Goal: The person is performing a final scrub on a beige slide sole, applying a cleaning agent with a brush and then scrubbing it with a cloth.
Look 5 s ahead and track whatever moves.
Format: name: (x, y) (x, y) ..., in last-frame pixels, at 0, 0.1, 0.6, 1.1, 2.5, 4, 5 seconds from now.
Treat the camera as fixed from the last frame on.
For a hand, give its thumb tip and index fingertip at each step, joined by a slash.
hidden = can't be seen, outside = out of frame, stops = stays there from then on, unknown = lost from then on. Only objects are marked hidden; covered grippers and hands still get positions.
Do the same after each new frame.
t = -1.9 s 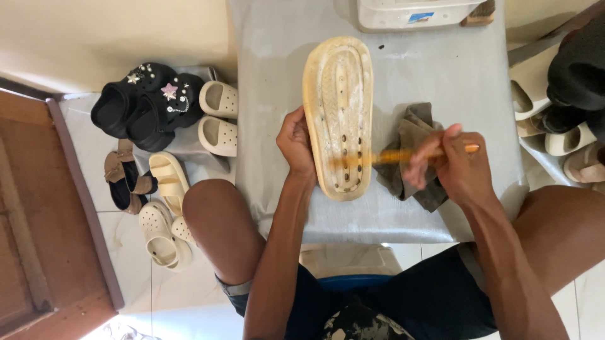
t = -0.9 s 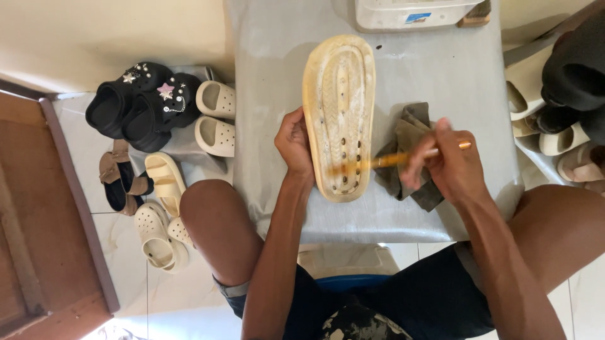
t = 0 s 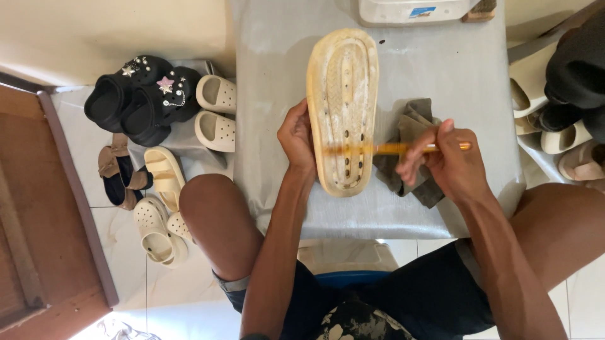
orange toothbrush: (397, 148) (398, 155) (403, 155) (406, 149) (402, 172) (408, 170) (409, 154)
left hand: (306, 99)/(320, 98) (309, 98)/(322, 97) (313, 98)/(336, 97) (319, 98)/(345, 97) (312, 100)/(334, 99) (309, 99)/(329, 101) (308, 99)/(327, 105)
right hand: (448, 116)/(409, 159) (440, 118)/(414, 167) (444, 122)/(418, 170) (454, 123)/(421, 166) (438, 134)/(415, 185) (443, 130)/(422, 181) (457, 126)/(420, 172)

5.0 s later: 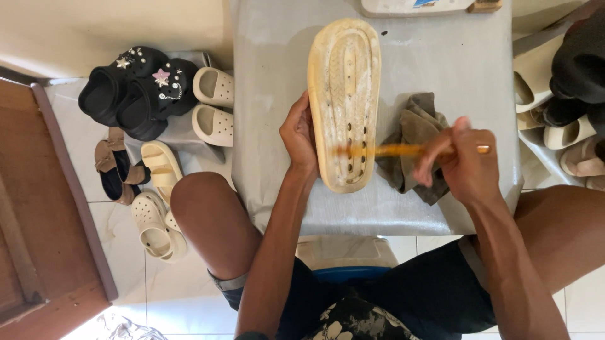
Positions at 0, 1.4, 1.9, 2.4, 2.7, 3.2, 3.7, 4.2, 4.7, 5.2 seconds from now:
beige slide sandal: (345, 105) (354, 105) (357, 105) (358, 106) (353, 107) (345, 104) stops
orange toothbrush: (411, 149) (414, 141) (408, 146) (409, 148) (411, 156) (405, 169) (393, 154) (396, 152) (408, 164) (417, 158)
left hand: (307, 92)/(326, 98) (313, 98)/(330, 107) (315, 98)/(338, 99) (315, 99)/(339, 100) (311, 99)/(328, 107) (306, 96)/(322, 102) (306, 96)/(317, 93) (306, 99)/(318, 95) (304, 97)/(319, 104) (306, 97)/(322, 106)
right hand: (462, 120)/(423, 168) (480, 116)/(426, 157) (470, 120)/(419, 162) (470, 116)/(424, 165) (469, 120)/(425, 171) (445, 128)/(417, 186) (447, 130)/(404, 172) (454, 134)/(403, 172) (463, 132)/(418, 178) (473, 124)/(425, 172)

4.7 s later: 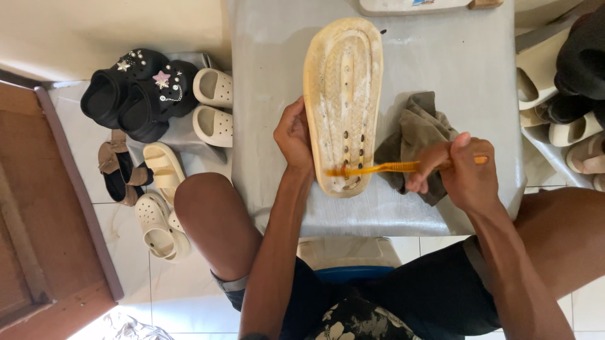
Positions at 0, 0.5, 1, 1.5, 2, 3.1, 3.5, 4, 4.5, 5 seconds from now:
orange toothbrush: (406, 166) (416, 161) (414, 160) (419, 150) (426, 137) (406, 175) (416, 173) (398, 181) (400, 186) (410, 176)
left hand: (301, 99)/(316, 106) (303, 99)/(319, 109) (305, 100)/(321, 110) (304, 103)/(318, 115) (306, 106)/(320, 119) (301, 101)/(311, 118) (299, 100)/(313, 113) (302, 97)/(313, 101) (302, 98)/(313, 101) (302, 101)/(314, 113)
right hand: (462, 135)/(417, 180) (472, 126)/(425, 174) (464, 117)/(431, 170) (481, 117)/(433, 166) (500, 126)/(440, 157) (456, 144)/(417, 190) (471, 138)/(425, 184) (439, 143)/(408, 194) (431, 153)/(409, 203) (452, 147)/(417, 192)

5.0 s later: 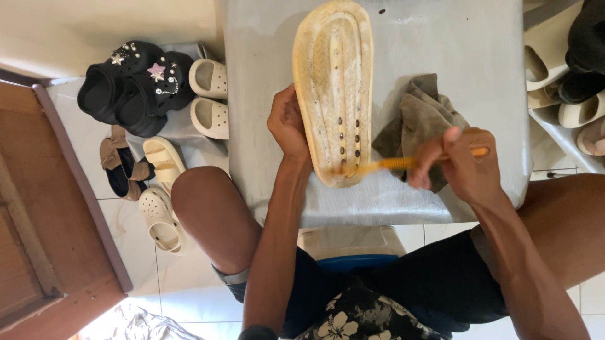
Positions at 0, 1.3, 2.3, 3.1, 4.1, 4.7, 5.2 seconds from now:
orange toothbrush: (409, 162) (416, 153) (405, 144) (425, 147) (401, 156) (412, 159) (413, 162)
right hand: (453, 129)/(417, 178) (466, 110)/(425, 166) (463, 117)/(415, 153) (474, 103)/(436, 161) (448, 117)/(407, 164) (458, 113)/(421, 164) (445, 113)/(425, 169)

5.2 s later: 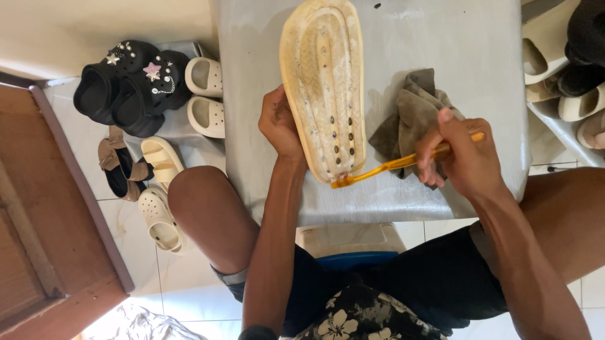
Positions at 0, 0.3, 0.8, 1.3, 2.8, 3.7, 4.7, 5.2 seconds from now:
orange toothbrush: (408, 160) (402, 164) (402, 168) (409, 154) (405, 150) (405, 133) (440, 123) (425, 135)
left hand: (282, 87)/(302, 88) (284, 86)/(301, 90) (284, 87)/(301, 92) (283, 88)/(301, 95) (286, 91)/(307, 99) (289, 92)/(303, 107) (286, 91)/(297, 111) (282, 89)/(305, 92)
right hand: (440, 110)/(421, 166) (429, 114)/(412, 171) (423, 120)/(415, 177) (458, 106)/(421, 157) (454, 104)/(421, 158) (476, 99)/(424, 142) (530, 77)/(464, 134) (487, 82)/(445, 145)

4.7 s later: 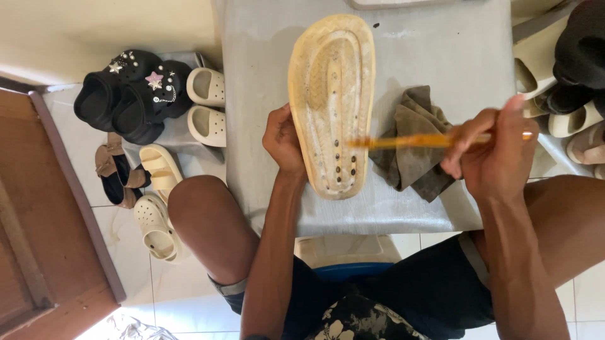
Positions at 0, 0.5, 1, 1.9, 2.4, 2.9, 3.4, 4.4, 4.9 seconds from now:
beige slide sandal: (333, 106) (325, 110) (322, 109) (324, 110) (326, 108) (327, 106) (327, 107) (322, 108) (316, 107)
orange toothbrush: (438, 140) (423, 150) (425, 153) (427, 137) (428, 160) (431, 138) (433, 152) (432, 152) (417, 133)
left hand: (289, 105)/(299, 125) (285, 103)/(308, 106) (283, 105)/(301, 110) (283, 105)/(294, 118) (286, 104)/(303, 111) (287, 102)/(302, 110) (286, 105)/(301, 115) (286, 107)/(290, 128) (285, 108)/(284, 126)
right hand: (521, 99)/(460, 150) (482, 102)/(442, 160) (487, 104)/(447, 163) (509, 113)/(449, 146) (485, 118)/(437, 174) (517, 123)/(445, 146) (510, 118)/(445, 162) (504, 111)/(448, 163) (496, 110)/(440, 145)

